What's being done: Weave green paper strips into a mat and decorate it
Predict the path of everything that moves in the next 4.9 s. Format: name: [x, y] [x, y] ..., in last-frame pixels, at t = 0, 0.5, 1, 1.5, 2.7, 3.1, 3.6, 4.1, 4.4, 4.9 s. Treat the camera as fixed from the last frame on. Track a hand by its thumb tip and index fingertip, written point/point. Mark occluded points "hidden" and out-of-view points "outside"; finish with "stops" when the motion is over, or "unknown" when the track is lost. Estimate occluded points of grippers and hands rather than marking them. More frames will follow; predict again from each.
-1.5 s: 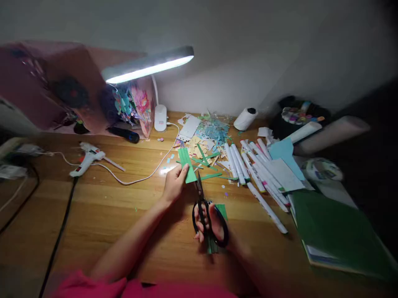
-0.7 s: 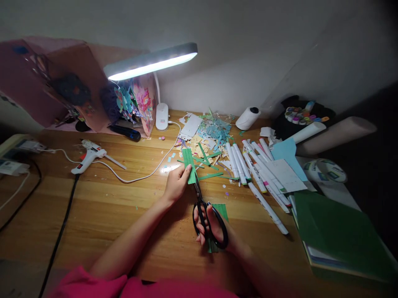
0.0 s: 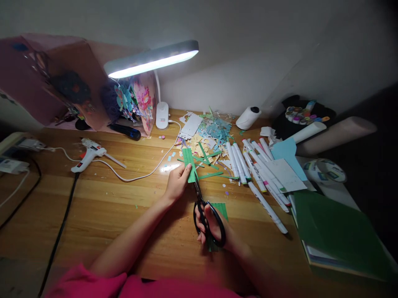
black scissors: [203, 208] [202, 205] [203, 206] [204, 205] [206, 203] [206, 202] [209, 203] [210, 203] [211, 203] [211, 197]
green paper strip: [190, 165] [189, 165] [193, 168] [195, 169] [196, 173] [199, 176] [203, 182] [204, 183] [205, 184] [200, 179]
left hand: [191, 166]/[186, 178] [190, 164]/[186, 178] [194, 167]/[190, 181] [196, 169]/[191, 181] [195, 169]/[190, 181] [198, 172]/[194, 183] [203, 175]/[198, 187] [206, 178]/[199, 190] [207, 179]/[202, 191] [202, 174]/[198, 185]
right hand: [205, 206]/[195, 219] [202, 206]/[198, 219] [208, 203]/[198, 217] [208, 202]/[198, 216] [210, 202]/[199, 213] [210, 200]/[199, 212] [214, 198]/[198, 209] [215, 195]/[201, 209] [217, 194]/[203, 213] [205, 194]/[202, 206]

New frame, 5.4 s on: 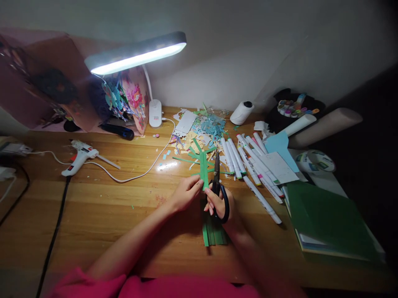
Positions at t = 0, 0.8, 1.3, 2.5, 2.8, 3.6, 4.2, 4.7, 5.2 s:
black scissors: [217, 187] [199, 203] stops
green paper strip: [204, 171] [190, 157] [189, 158] [192, 162] [192, 162] [190, 164] [191, 167] [193, 170] [192, 173]
left hand: [206, 181]/[199, 192] [191, 167]/[185, 180] [190, 168]/[185, 179] [194, 170]/[187, 182] [194, 170]/[188, 183] [189, 166]/[185, 177] [193, 168]/[186, 179] [195, 170]/[188, 181] [190, 167]/[185, 177]
right hand: [202, 188]/[207, 192] [205, 202]/[192, 214] [202, 203]/[195, 214] [205, 200]/[195, 211] unknown

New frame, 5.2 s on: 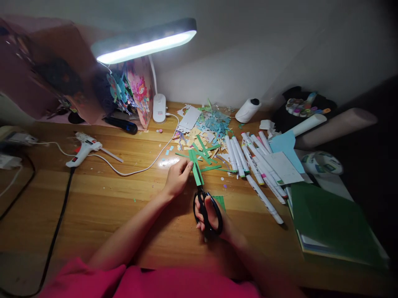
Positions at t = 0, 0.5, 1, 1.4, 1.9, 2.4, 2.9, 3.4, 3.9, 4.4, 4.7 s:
black scissors: [202, 196] [202, 195] [204, 195] [202, 197] [203, 196] [204, 195] [205, 194] [205, 191] [246, 183] [237, 181] [237, 177]
green paper strip: [196, 168] [196, 170] [198, 174] [196, 176] [198, 177] [200, 179] stops
left hand: [193, 163]/[188, 173] [194, 165]/[187, 174] [197, 167]/[190, 177] [193, 164]/[188, 173] [195, 166]/[186, 176] [198, 167]/[189, 176] [201, 169]/[190, 177] [196, 164]/[184, 174] [182, 158]/[182, 158] [156, 142]/[161, 138] [170, 148]/[173, 143]
right hand: [206, 198]/[196, 209] [206, 196]/[197, 208] [207, 194]/[198, 206] [205, 195]/[197, 208] [204, 194]/[198, 207] [205, 193]/[198, 206] [208, 193]/[199, 206] [210, 189]/[199, 202] [246, 179]/[237, 192] [234, 184]/[236, 187] [235, 185]/[234, 183]

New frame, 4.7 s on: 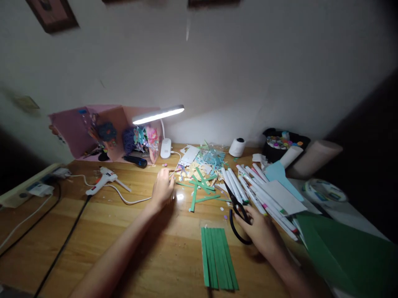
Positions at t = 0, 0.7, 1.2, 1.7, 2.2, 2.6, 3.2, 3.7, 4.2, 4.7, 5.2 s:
black scissors: [236, 207] [250, 202] [252, 205] stops
green paper strip: [194, 198] [194, 198] [194, 198] [194, 201] [202, 220] [206, 234] [205, 223] [205, 222] [205, 222] [206, 220] [206, 218]
left hand: [173, 177]/[176, 174] [194, 204]/[194, 200] [196, 209]/[191, 204] [193, 208]/[190, 205] [191, 224]/[194, 228] [209, 256]/[211, 249] [199, 236]/[198, 242] [207, 255]/[210, 256] [209, 263]/[214, 250] [207, 275]/[215, 248] [205, 230]/[206, 230]
right hand: [235, 215]/[236, 215] [252, 210]/[257, 206] [230, 213]/[224, 211] [223, 218]/[217, 215] [224, 229]/[223, 214] [225, 246]/[216, 245] [232, 239]/[220, 233] [225, 237]/[213, 231] [219, 237]/[213, 230] [219, 235]/[214, 230] [224, 249]/[215, 235]

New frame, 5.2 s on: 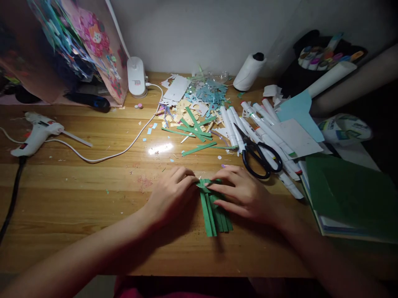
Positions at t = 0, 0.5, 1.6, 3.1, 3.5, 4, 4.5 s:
green paper strip: [205, 188] hidden hidden [214, 186] hidden hidden hidden
left hand: [196, 184]/[197, 183] [193, 184]/[195, 185] [195, 179]/[196, 182] [193, 199]/[201, 197] [191, 205]/[203, 198] [197, 220]/[209, 198] [201, 202]/[207, 199]
right hand: [218, 200]/[208, 186] [211, 195]/[201, 187] [213, 194]/[201, 187] [215, 192]/[209, 182] [214, 188]/[207, 186] stops

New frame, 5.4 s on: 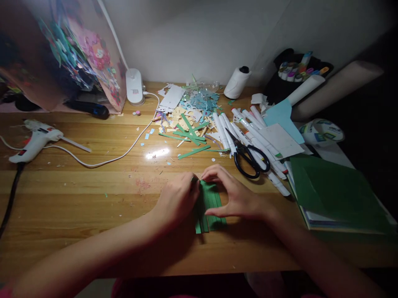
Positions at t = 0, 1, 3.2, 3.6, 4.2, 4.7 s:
white LED desk lamp: [116, 36] [116, 36] hidden outside [86, 7] outside
right hand: [205, 212]/[203, 182] [202, 193]/[203, 190] [205, 192]/[200, 195] [205, 193]/[201, 195] [205, 192]/[200, 194] [208, 202]/[202, 198]

